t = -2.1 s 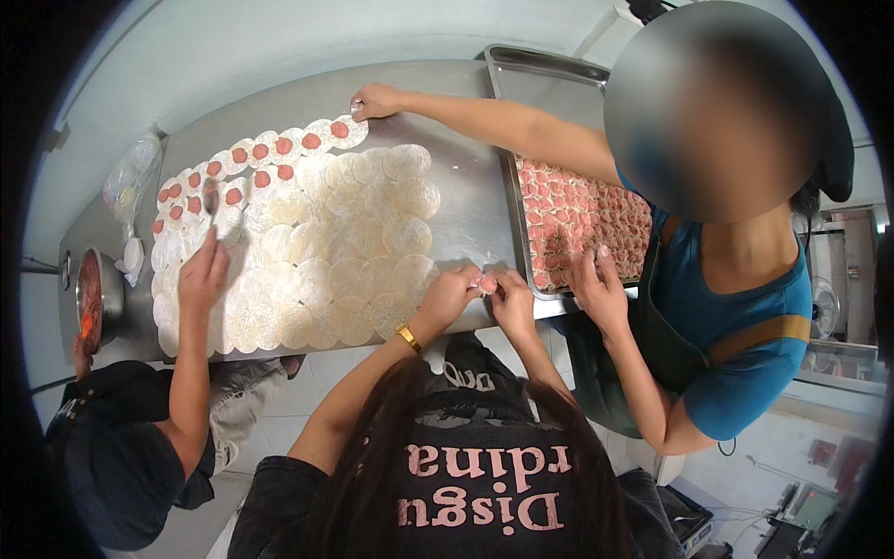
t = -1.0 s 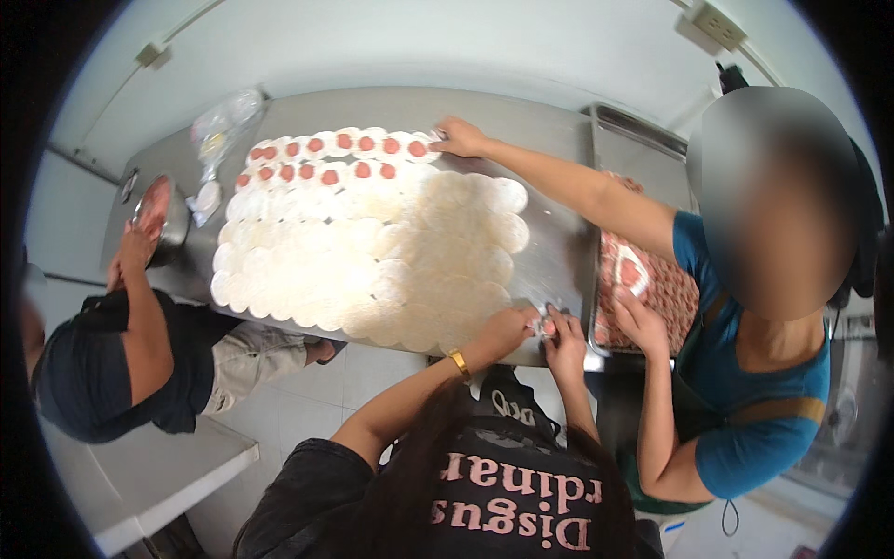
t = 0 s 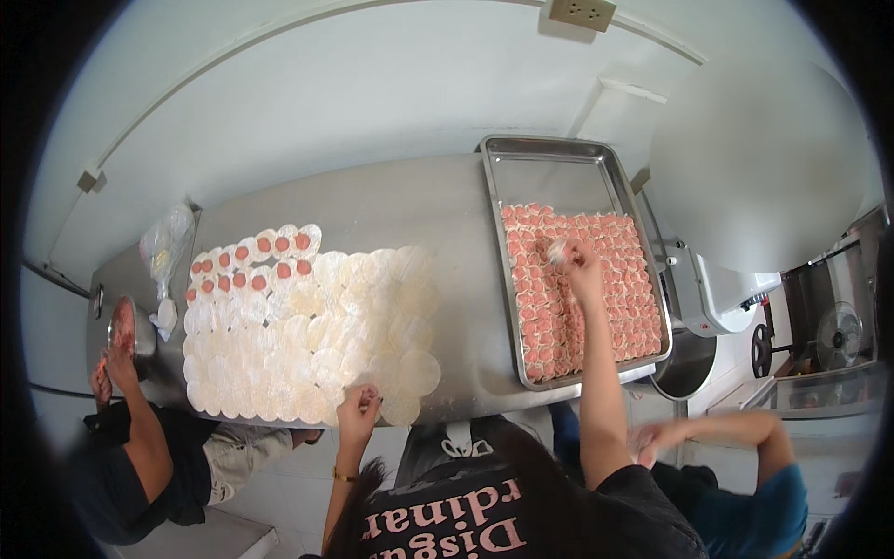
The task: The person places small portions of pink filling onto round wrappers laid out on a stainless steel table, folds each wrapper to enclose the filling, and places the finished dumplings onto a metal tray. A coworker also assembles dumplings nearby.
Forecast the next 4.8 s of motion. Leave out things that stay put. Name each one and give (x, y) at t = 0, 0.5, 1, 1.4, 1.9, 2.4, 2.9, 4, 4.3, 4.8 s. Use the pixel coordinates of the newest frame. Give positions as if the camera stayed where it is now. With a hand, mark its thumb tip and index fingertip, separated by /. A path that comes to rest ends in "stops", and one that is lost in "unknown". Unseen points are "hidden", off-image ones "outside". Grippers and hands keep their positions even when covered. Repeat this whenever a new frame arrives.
pink-filled dumpling: (559, 253) (572, 188) (584, 191) (569, 196) (563, 205) (563, 206) (556, 212) stops
round wrapper with pink filling: (303, 240) (303, 240) (303, 240) (303, 240) (303, 240) (303, 240) (303, 240) (296, 233) (434, 317) (476, 364)
left hand: (376, 399)/(373, 389) (405, 363)/(405, 357) (540, 210)/(550, 206) (533, 217)/(535, 218) (527, 210)/(533, 211) (478, 212)/(483, 209) (372, 249)/(374, 246) (277, 239)/(282, 234) (409, 315)/(424, 302) (457, 362)/(463, 351)
right hand: (559, 264)/(561, 245) (560, 198)/(555, 188) (565, 206)/(562, 195) (549, 212)/(545, 201) (553, 221)/(541, 214) (560, 216)/(547, 209) (568, 217)/(553, 216) (595, 319)/(591, 298) (474, 343)/(462, 332) (493, 370)/(487, 366)

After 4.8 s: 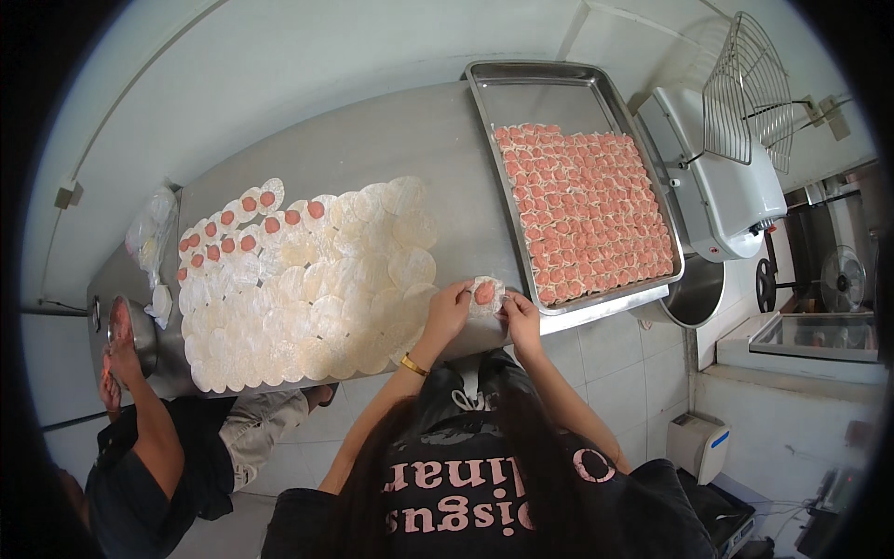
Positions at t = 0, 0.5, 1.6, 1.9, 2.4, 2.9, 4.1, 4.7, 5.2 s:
left hand: (464, 295)/(469, 282) (461, 298)/(470, 282) (477, 315)/(475, 303) (482, 319)/(479, 299) (488, 317)/(474, 306) (490, 315)/(477, 303) (490, 323)/(484, 295) (483, 320)/(479, 301) (482, 319)/(477, 299)
right hand: (502, 300)/(496, 296) (500, 307)/(498, 292) (495, 311)/(494, 296) (503, 313)/(497, 297) (505, 309)/(495, 295) (503, 308)/(492, 298) (557, 287)/(542, 269) (549, 255)/(534, 235) (542, 228)/(527, 206)

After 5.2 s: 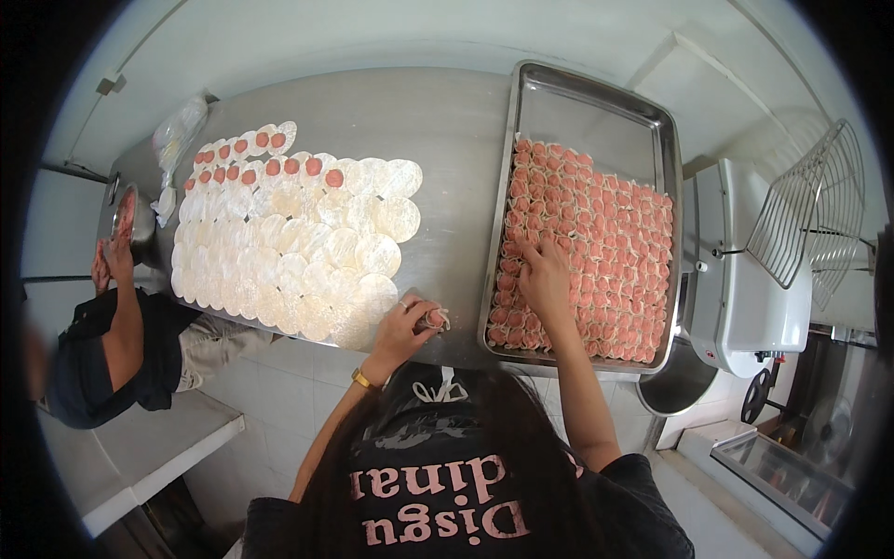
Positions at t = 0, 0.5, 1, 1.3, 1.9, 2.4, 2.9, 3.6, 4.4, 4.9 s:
round wrapper with pink filling: (436, 320) (436, 320) (436, 319) (436, 320) (437, 321) (418, 319) (542, 117) (530, 134) stops
right hand: (530, 262)/(521, 234) (539, 226)/(529, 202) (538, 201)/(529, 183) (537, 183)/(529, 164) (503, 203)/(501, 179) (437, 325)/(433, 304) (542, 126)/(540, 116) (538, 139)/(531, 135) (571, 141)/(564, 122) (590, 170)/(582, 159)

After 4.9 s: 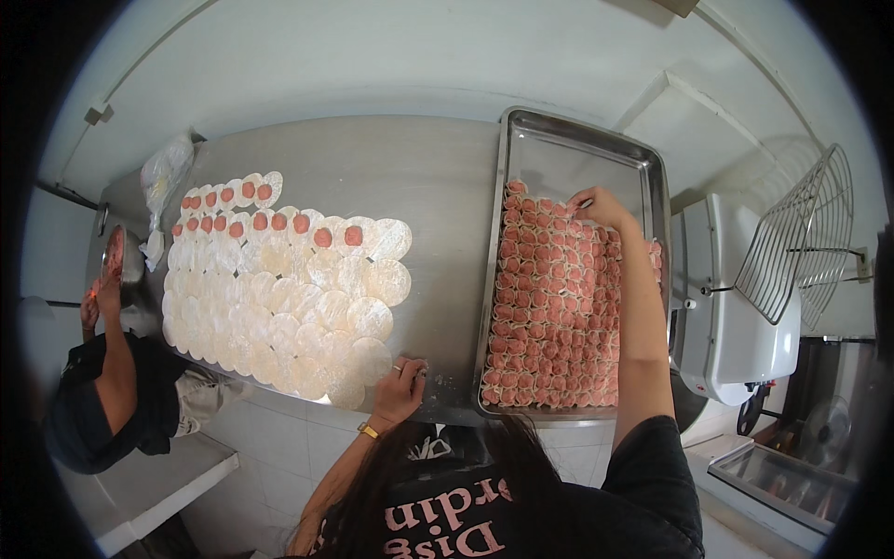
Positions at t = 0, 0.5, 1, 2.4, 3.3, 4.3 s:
pink-filled dumpling: (578, 211) (530, 160) (515, 174) stops
pink-filled dumpling: (559, 210) (559, 210) (559, 210) (563, 201) (520, 161) (518, 164)
right hand: (578, 217)/(570, 205) (530, 166)/(526, 159) (524, 177)/(513, 170) (570, 210)/(559, 194) (528, 166)/(516, 153) (560, 202)/(549, 187)

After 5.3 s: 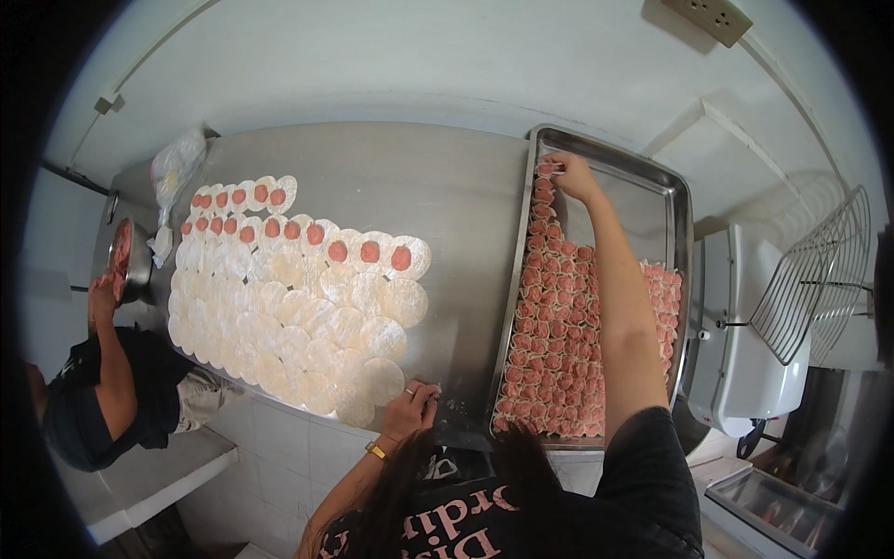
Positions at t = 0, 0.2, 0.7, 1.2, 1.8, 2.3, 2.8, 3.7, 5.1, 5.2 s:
round wrapper with pink filling: (279, 196) (279, 196) (279, 196) (279, 196) (279, 196) (279, 196) (279, 196) (297, 190) (418, 407) (421, 407)
pink-filled dumpling: (555, 231) (555, 231) (556, 228) (568, 209) (547, 156) (548, 157) hidden hidden (547, 160) (547, 160)
left hand: (432, 400)/(434, 392) (433, 401)/(435, 392) (433, 401)/(434, 392) (434, 398)/(435, 391) (434, 401)/(436, 393) (434, 398)/(436, 392) (445, 396)/(445, 384) (247, 390)/(243, 380) (419, 393)/(423, 381) (419, 392)/(422, 381)
right hand: (554, 177)/(543, 159) (556, 175)/(547, 156) (566, 228)/(557, 219) (572, 216)/(568, 197) (551, 161)/(543, 146) (556, 146)/(546, 144) (516, 158)/(517, 146) (331, 179)/(334, 177) (445, 402)/(449, 389) (446, 402)/(450, 389)

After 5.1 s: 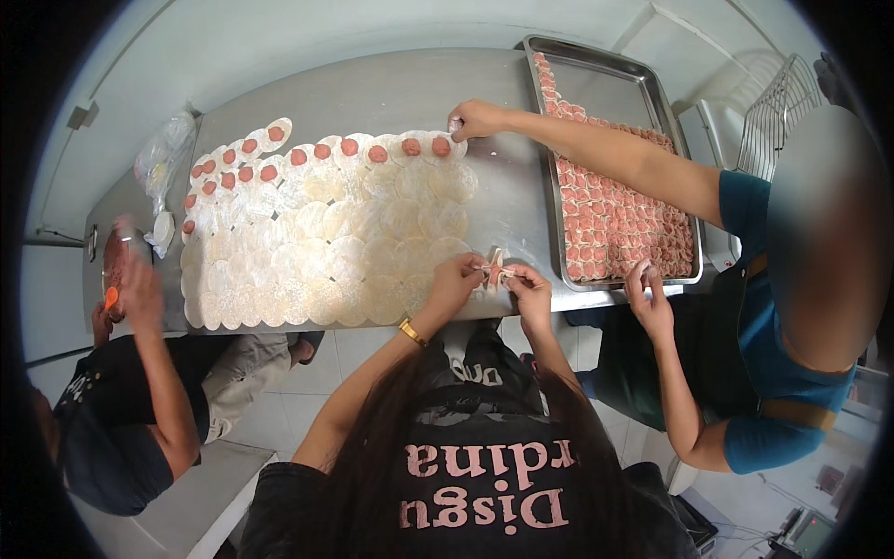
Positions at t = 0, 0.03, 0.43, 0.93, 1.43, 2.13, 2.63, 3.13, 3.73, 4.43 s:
round wrapper with pink filling: (494, 271) (497, 271) (508, 260) (510, 275) (514, 278) (516, 279) (517, 276) (556, 227) (556, 48) (544, 49)
left hand: (481, 275)/(481, 264) (481, 274)/(480, 265) (492, 273)/(490, 260) (498, 289)/(493, 275) (509, 291)/(504, 273) (512, 287)/(502, 273) (507, 284)/(501, 272) (506, 228)/(503, 221) (512, 240)/(514, 229) (514, 242)/(516, 230)
right hand: (506, 280)/(506, 266) (507, 279)/(508, 266) (518, 279)/(522, 263) (512, 284)/(516, 261) (523, 282)/(518, 268) (524, 282)/(519, 267) (524, 289)/(517, 267) (543, 246)/(547, 227) (542, 58)/(546, 51) (535, 59)/(536, 53)

